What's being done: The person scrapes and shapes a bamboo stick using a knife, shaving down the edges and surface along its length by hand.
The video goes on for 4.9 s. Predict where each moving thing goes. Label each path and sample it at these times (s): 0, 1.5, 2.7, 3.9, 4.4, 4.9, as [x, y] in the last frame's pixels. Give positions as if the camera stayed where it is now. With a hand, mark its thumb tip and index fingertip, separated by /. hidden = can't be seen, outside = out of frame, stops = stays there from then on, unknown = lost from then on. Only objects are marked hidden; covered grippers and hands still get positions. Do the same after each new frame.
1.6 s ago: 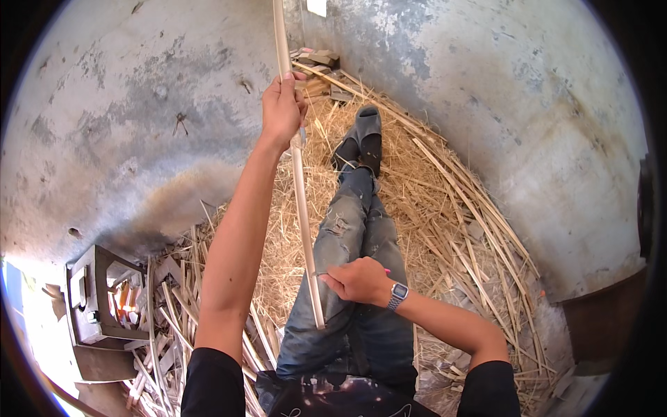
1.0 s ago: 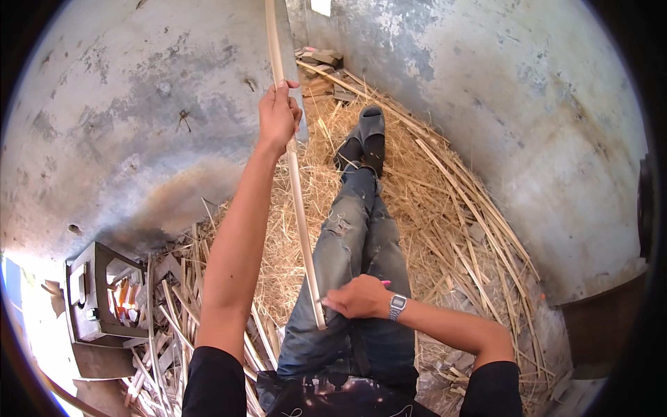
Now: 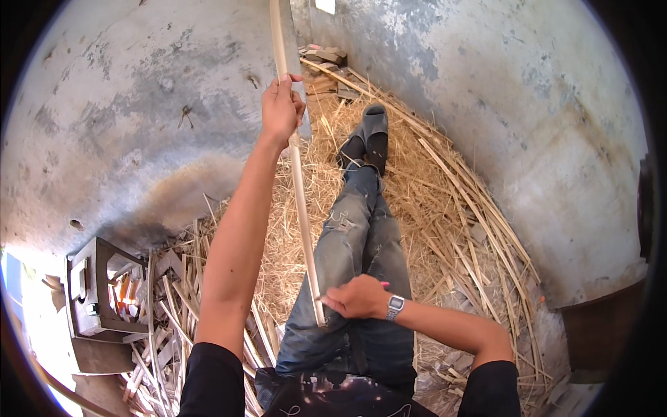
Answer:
long pale bamboo strip: [295, 156] [232, 135] [254, 264] [324, 272] [326, 273] [314, 286]
knife with pink handle: [325, 298] [355, 256] hidden [382, 273] [342, 279] [369, 233]
left hand: [286, 75]/[300, 81] [180, 29]/[194, 21] [233, 244]/[207, 232] [307, 301]/[311, 287] [305, 305]/[309, 292] [294, 316]/[298, 308]
right hand: [327, 301]/[342, 298] [345, 273]/[356, 260] [382, 251]/[378, 254] [376, 286]/[379, 274] [346, 282]/[360, 288] [364, 244]/[379, 252]

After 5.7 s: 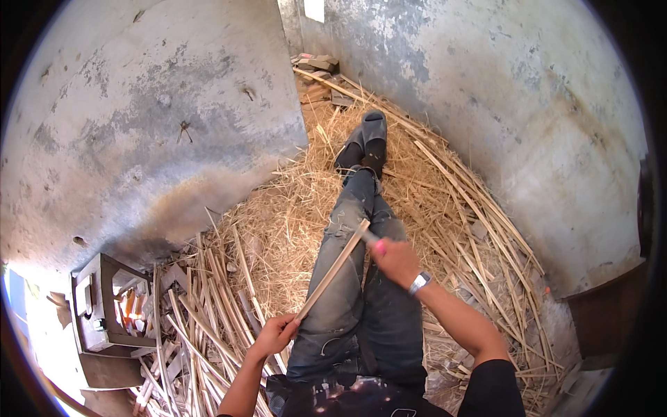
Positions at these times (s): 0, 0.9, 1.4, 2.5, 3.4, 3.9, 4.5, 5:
long pale bamboo strip: [317, 292] [322, 287] [321, 290] [318, 294] [318, 282] [337, 265] [316, 295] [321, 280]
knife with pink handle: [372, 241] [364, 244] [389, 209] [364, 260] [341, 284] [338, 279] [347, 269] [375, 236]
left hand: [297, 323]/[300, 328] [303, 325]/[304, 310] [302, 327]/[303, 315] [297, 324]/[298, 335] [298, 317]/[300, 329] [326, 284]/[325, 301] [301, 328]/[299, 343] [306, 310]/[306, 326]
right hand: [367, 252]/[383, 256] [359, 254]/[374, 259] [383, 220]/[393, 232] [360, 272]/[377, 273] [339, 292]/[357, 294] [336, 286]/[352, 290] [348, 268]/[363, 273] [372, 242]/[382, 255]

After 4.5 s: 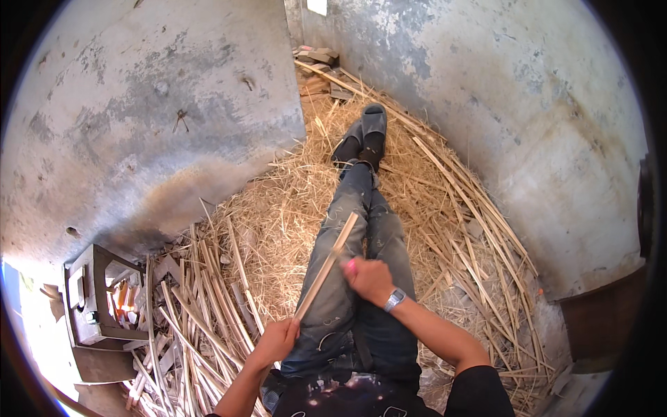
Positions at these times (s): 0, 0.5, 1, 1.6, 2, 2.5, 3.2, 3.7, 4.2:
long pale bamboo strip: [314, 289] [319, 274] [316, 282] [309, 310] [322, 287] [323, 268] [326, 269] [312, 287] [283, 327]
knife with pink handle: [346, 263] [376, 230] [353, 276] [358, 270] [375, 263] [347, 290] [345, 293] [341, 287] [341, 277]
left hand: [297, 322]/[295, 338] [304, 304]/[303, 320] [301, 314]/[300, 328] [288, 336]/[287, 350] [305, 312]/[300, 328] [309, 296]/[305, 312] [311, 296]/[306, 312] [298, 319]/[294, 332] [266, 356]/[262, 367]
right hand: [347, 262]/[362, 268] [373, 237]/[382, 250] [349, 281]/[368, 289] [357, 273]/[375, 283] [373, 265]/[382, 283] [342, 294]/[358, 301] [341, 293]/[357, 301] [336, 290]/[354, 297] [341, 280]/[357, 291]

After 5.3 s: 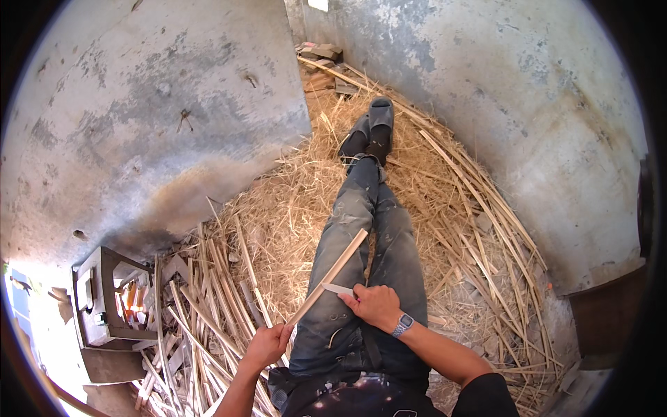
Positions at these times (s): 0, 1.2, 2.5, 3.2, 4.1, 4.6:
long pale bamboo strip: [310, 301] [325, 296] [353, 276] [339, 193] [369, 162] [375, 165]
knife with pink handle: [345, 291] [365, 263] [423, 184] [393, 83] [393, 112] [397, 129]
left hand: [292, 327]/[284, 339] [309, 323]/[303, 337] [324, 327]/[323, 335] [316, 253]/[318, 269] [345, 220]/[350, 192] [349, 222]/[357, 197]
right hand: [343, 296]/[362, 298] [358, 269]/[378, 275] [398, 181]/[402, 192] [380, 87]/[378, 90] [400, 115]/[411, 129] [408, 124]/[415, 139]

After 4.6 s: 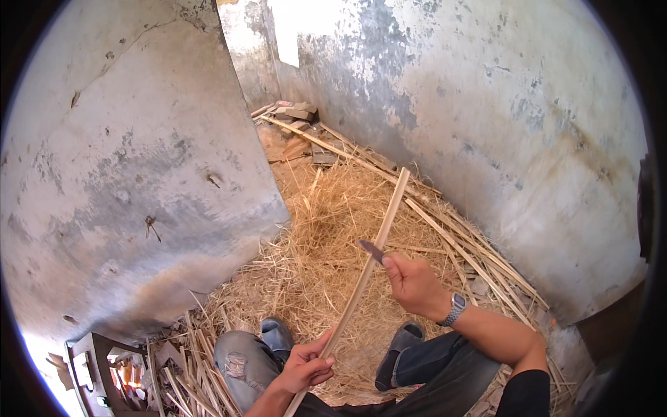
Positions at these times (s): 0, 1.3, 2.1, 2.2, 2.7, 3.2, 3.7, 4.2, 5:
long pale bamboo strip: [356, 293] [359, 294] [355, 292] [354, 292] [351, 290] [368, 292] [387, 289] [358, 286] [348, 281]
knife with pink handle: [379, 255] [396, 224] [347, 308] [351, 293] [346, 299] [398, 258] [421, 210] [372, 257] [337, 320]
left hand: [332, 361]/[339, 329] [330, 361]/[340, 330] [335, 352]/[343, 323] [332, 351]/[341, 322] [322, 352]/[340, 319] [338, 361]/[354, 336] [342, 369]/[351, 347] [330, 364]/[334, 338] [326, 352]/[333, 333]
right hand: [392, 250]/[401, 262] [395, 241]/[402, 254] [361, 303]/[370, 308] [362, 297]/[372, 303] [354, 306]/[368, 311] [375, 274]/[385, 275] [427, 214]/[427, 224] [378, 264]/[389, 274] [347, 320]/[358, 327]

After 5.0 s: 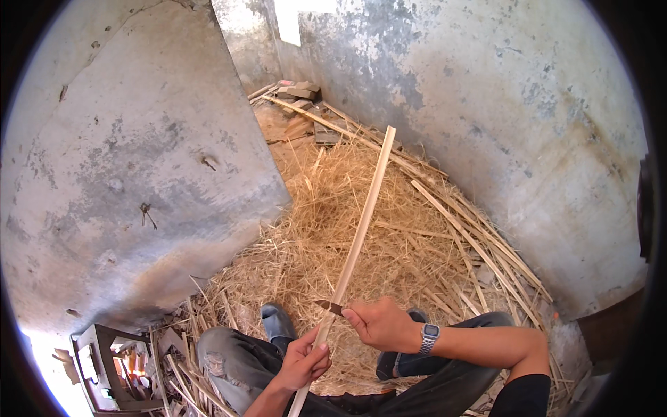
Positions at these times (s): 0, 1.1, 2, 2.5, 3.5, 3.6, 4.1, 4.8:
long pale bamboo strip: [349, 268] [369, 280] [371, 276] [354, 277] [362, 279] [360, 280] [375, 281] [338, 289]
knife with pink handle: [337, 310] [357, 301] [419, 200] [340, 310] [361, 301] [360, 307] [363, 318] [392, 289]
left hand: [325, 343]/[333, 323] [344, 337]/[339, 316] [331, 360]/[334, 335] [327, 348]/[331, 323] [341, 347]/[336, 320] [342, 348]/[337, 321] [337, 345]/[352, 325] [328, 334]/[333, 311]
right hand: [347, 311]/[359, 317] [355, 320]/[369, 318] [424, 206]/[428, 223] [354, 306]/[369, 314] [352, 315]/[370, 316] [350, 322]/[367, 321] [359, 328]/[369, 326] [386, 289]/[391, 290]

